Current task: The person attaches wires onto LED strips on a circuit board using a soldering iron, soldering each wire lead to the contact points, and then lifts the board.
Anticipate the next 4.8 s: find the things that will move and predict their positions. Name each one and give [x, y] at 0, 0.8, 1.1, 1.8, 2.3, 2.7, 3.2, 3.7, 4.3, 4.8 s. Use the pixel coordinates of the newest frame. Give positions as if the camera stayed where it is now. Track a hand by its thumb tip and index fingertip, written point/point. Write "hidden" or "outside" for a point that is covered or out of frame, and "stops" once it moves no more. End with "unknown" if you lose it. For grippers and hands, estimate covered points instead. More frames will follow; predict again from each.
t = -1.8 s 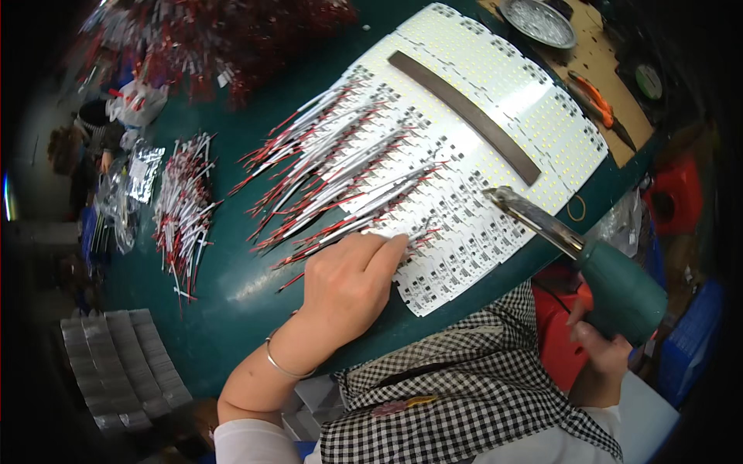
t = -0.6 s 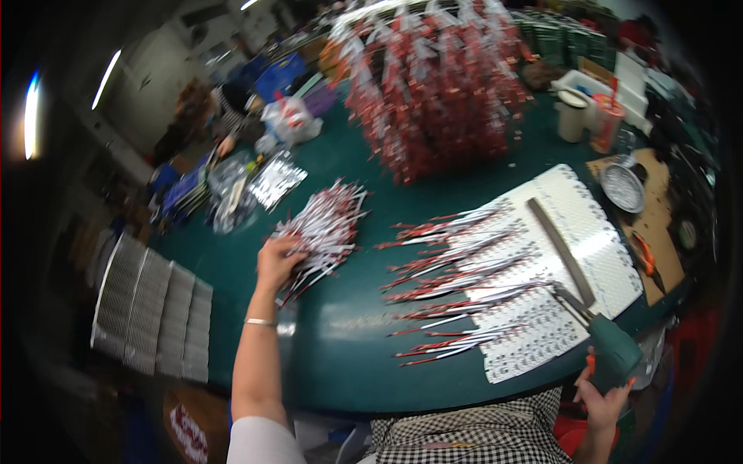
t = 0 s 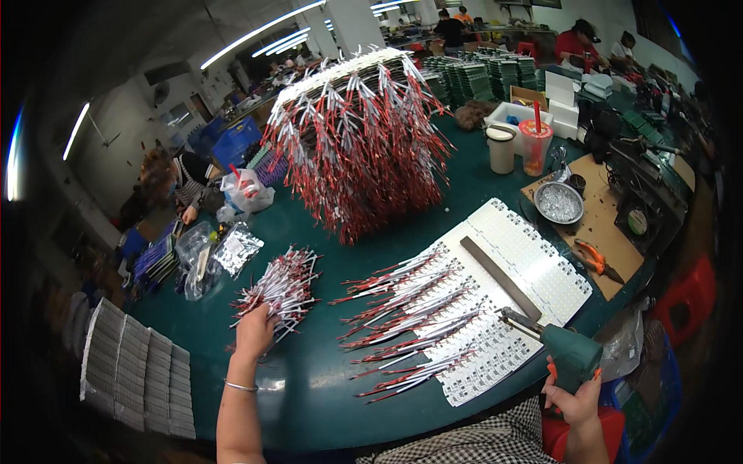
green soldering gun: [562, 346] [573, 335] [583, 326] [585, 335] [583, 346] [587, 371] [574, 384] [565, 377] [583, 363] [585, 382]
handful of red and white wires: [265, 309] [269, 337] [259, 355] [280, 343] [297, 341] [427, 380] [450, 372] stops
left hand: [278, 317]/[266, 317] [284, 333]/[281, 329] [292, 364]/[270, 339] [289, 328]/[285, 320] [317, 331]/[314, 318] [422, 375]/[450, 354] [448, 371]/[472, 343] [448, 368]/[473, 343] [450, 371]/[473, 343] [456, 364]/[476, 346]
right hand: [551, 390]/[564, 351] [557, 380]/[567, 344] [567, 376]/[576, 340] [567, 386]/[573, 346] [567, 392]/[577, 355] [568, 417]/[579, 376] [550, 427]/[561, 388] [546, 419]/[550, 387] [562, 405]/[562, 378] [564, 419]/[570, 388]

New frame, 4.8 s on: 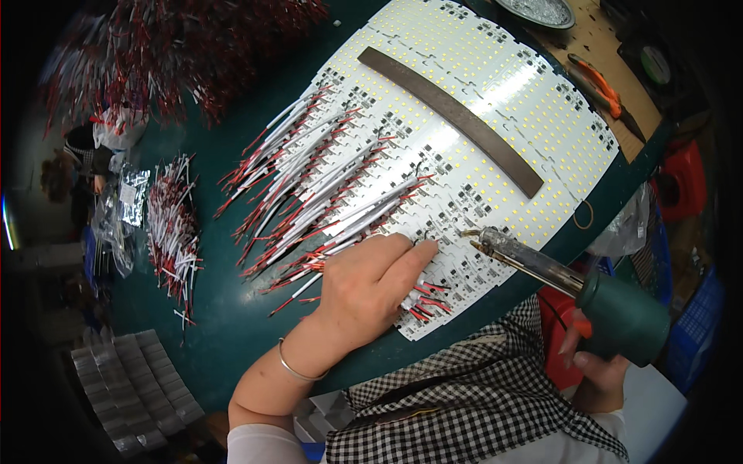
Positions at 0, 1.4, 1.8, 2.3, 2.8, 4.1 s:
green soldering gun: [604, 302] [630, 296] [612, 287] [610, 290] [592, 298] [578, 289]
handful of red and white wires: [401, 297] [404, 298] [377, 262] [403, 279] stops
left hand: [406, 273]/[430, 244] [407, 279]/[426, 247] [408, 247]/[396, 234] [404, 259]/[427, 225] [407, 271]/[436, 231] [409, 268]/[435, 232]
right hand: [574, 360]/[582, 301] [609, 317]/[641, 288] [578, 353]/[602, 289] [579, 349]/[595, 288] [558, 351]/[590, 284] [556, 348]/[571, 290]

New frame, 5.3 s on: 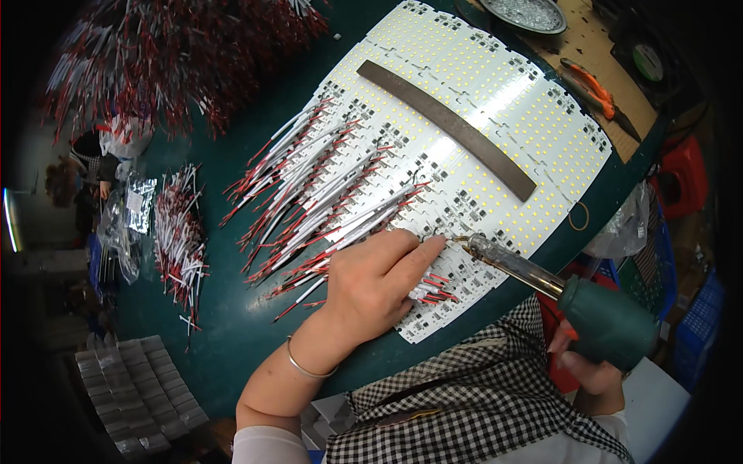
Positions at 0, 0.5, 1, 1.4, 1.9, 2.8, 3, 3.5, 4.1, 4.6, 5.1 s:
green soldering gun: [587, 306] [576, 316] [636, 278] [627, 273] [614, 280] [597, 284] [595, 284] [583, 290] [611, 294] [586, 306] [623, 289]
handful of red and white wires: [406, 289] [411, 291] [404, 286] [390, 261] [410, 270] [412, 279] [411, 279] [413, 278] [410, 274] [414, 281] [420, 288]
left hand: [410, 276]/[441, 239] [416, 276]/[438, 243] [415, 265]/[426, 233] [387, 244]/[409, 212] [407, 258]/[434, 216] [412, 267]/[439, 226] [414, 267]/[439, 227] [414, 264]/[439, 228] [419, 268]/[445, 229] stops
right hand: [563, 358]/[567, 314] [556, 355]/[559, 313] [600, 341]/[608, 280] [598, 339]/[601, 282] [584, 343]/[590, 284] [568, 343]/[575, 291] [564, 346]/[574, 293] [561, 338]/[571, 287] [580, 353]/[590, 294] [558, 348]/[564, 318] [586, 348]/[593, 291]

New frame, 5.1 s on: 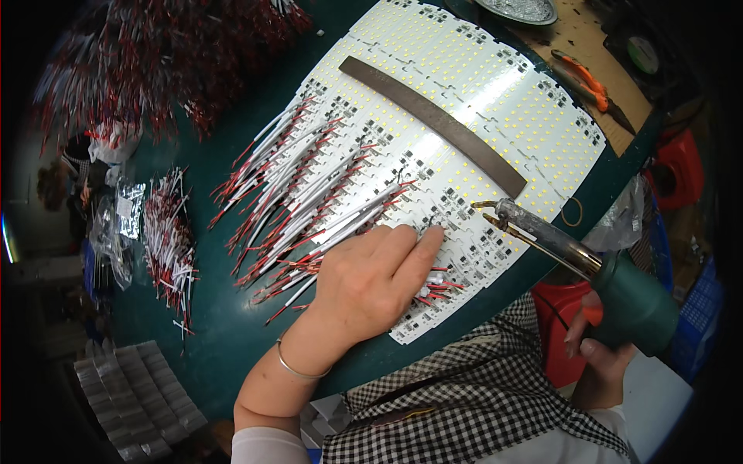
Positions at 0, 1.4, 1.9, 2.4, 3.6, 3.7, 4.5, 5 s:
green soldering gun: [618, 285] [603, 278] [592, 277] [585, 280] [601, 296] [602, 296] [625, 285] [647, 325]
handful of red and white wires: [409, 288] [410, 263] [409, 263] [416, 267] [412, 272] [412, 272] [423, 278] [345, 343]
left hand: [410, 270]/[433, 232] [406, 249]/[438, 213] [411, 251]/[435, 211] [411, 258]/[437, 213] [420, 257]/[444, 223] [421, 257]/[445, 223] [427, 256]/[447, 225] [365, 328]/[368, 324]
right hand: [580, 346]/[587, 287] [573, 341]/[579, 285] [561, 342]/[569, 290] [556, 334]/[564, 295] [574, 350]/[579, 294] [573, 349]/[579, 293] [594, 346]/[601, 281] [587, 369]/[619, 315]

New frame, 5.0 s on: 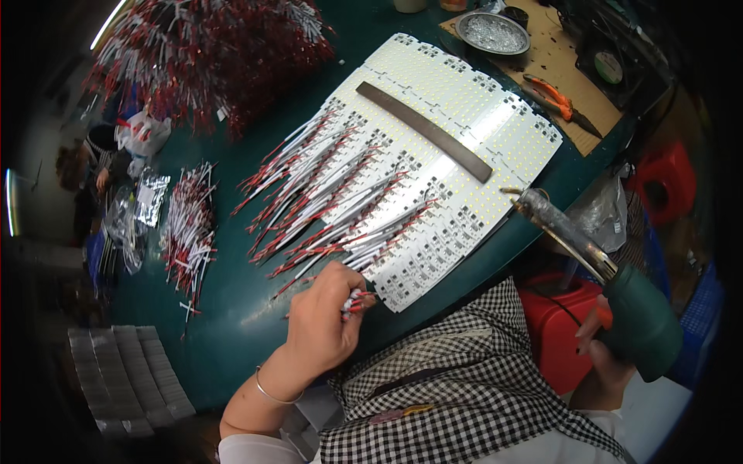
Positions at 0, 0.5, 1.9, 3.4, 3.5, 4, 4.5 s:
green soldering gun: [629, 297] [549, 319] [520, 326] [531, 342] [531, 345] [568, 308] [559, 307]
handful of red and white wires: [346, 304] [363, 325] [369, 333] [366, 334] [366, 334] [359, 332] [360, 323]
left hand: [365, 293]/[367, 286] [357, 323]/[379, 295] [367, 332]/[385, 296] [380, 318]/[385, 305] [380, 317]/[385, 303] [365, 322]/[372, 300] [366, 312]/[384, 291]
right hand: [575, 346]/[599, 292] [529, 364]/[529, 329] [506, 351]/[501, 343] [516, 367]/[512, 346] [518, 370]/[516, 343] [538, 362]/[545, 309] [536, 361]/[539, 312]

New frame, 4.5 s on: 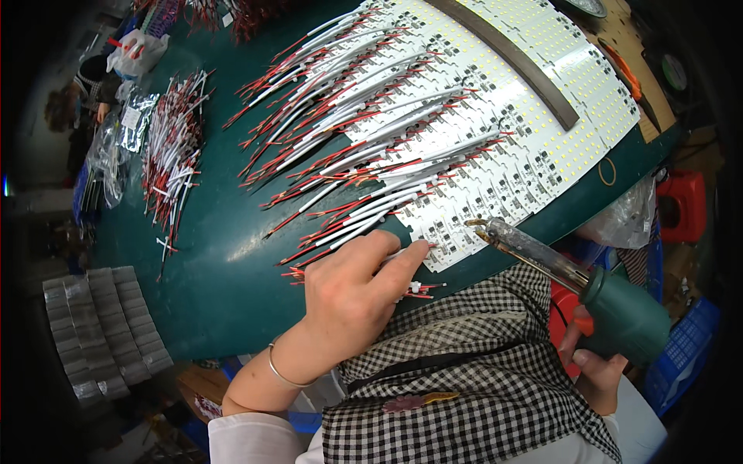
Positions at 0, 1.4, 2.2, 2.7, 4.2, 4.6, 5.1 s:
green soldering gun: [608, 300] [562, 312] [569, 308] [596, 299] [570, 326] [572, 335] [666, 319]
left hand: [389, 269]/[421, 245] [385, 273]/[418, 247] [386, 274]/[420, 246] [385, 273]/[420, 246] [392, 273]/[427, 254] [405, 273]/[427, 252] [391, 268]/[410, 252]
right hand: [576, 358]/[584, 300] [536, 349]/[538, 311] [541, 351]/[544, 308] [562, 355]/[571, 300] [551, 351]/[548, 332] [551, 370]/[558, 328] [612, 352]/[639, 307]

